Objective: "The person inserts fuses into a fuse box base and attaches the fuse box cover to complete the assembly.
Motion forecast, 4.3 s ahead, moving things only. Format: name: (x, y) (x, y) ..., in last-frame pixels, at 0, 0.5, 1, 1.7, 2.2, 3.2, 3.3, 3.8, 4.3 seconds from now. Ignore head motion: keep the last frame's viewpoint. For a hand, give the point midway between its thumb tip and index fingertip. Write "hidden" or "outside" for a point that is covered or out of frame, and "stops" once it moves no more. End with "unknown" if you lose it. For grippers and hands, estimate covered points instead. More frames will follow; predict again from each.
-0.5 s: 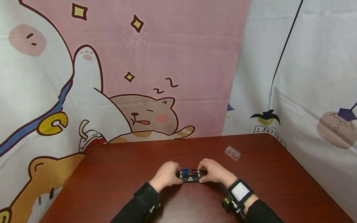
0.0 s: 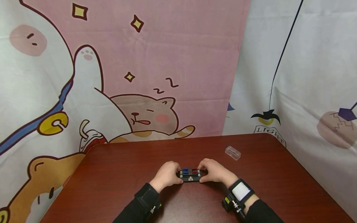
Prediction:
clear plastic fuse box cover: (233, 153) (233, 153) (233, 153) (232, 151) (232, 152) (226, 153) (223, 155) (211, 158) (202, 160)
right hand: (199, 178) (201, 177) (214, 168) (231, 152) (235, 153) (227, 155) (224, 156) (212, 159) (202, 161)

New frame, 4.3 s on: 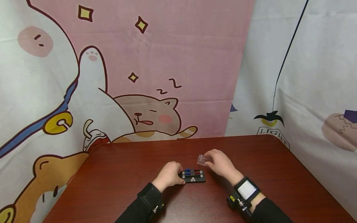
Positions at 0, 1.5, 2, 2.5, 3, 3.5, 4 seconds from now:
clear plastic fuse box cover: (205, 160) (192, 170) stops
right hand: (205, 162) (191, 171) stops

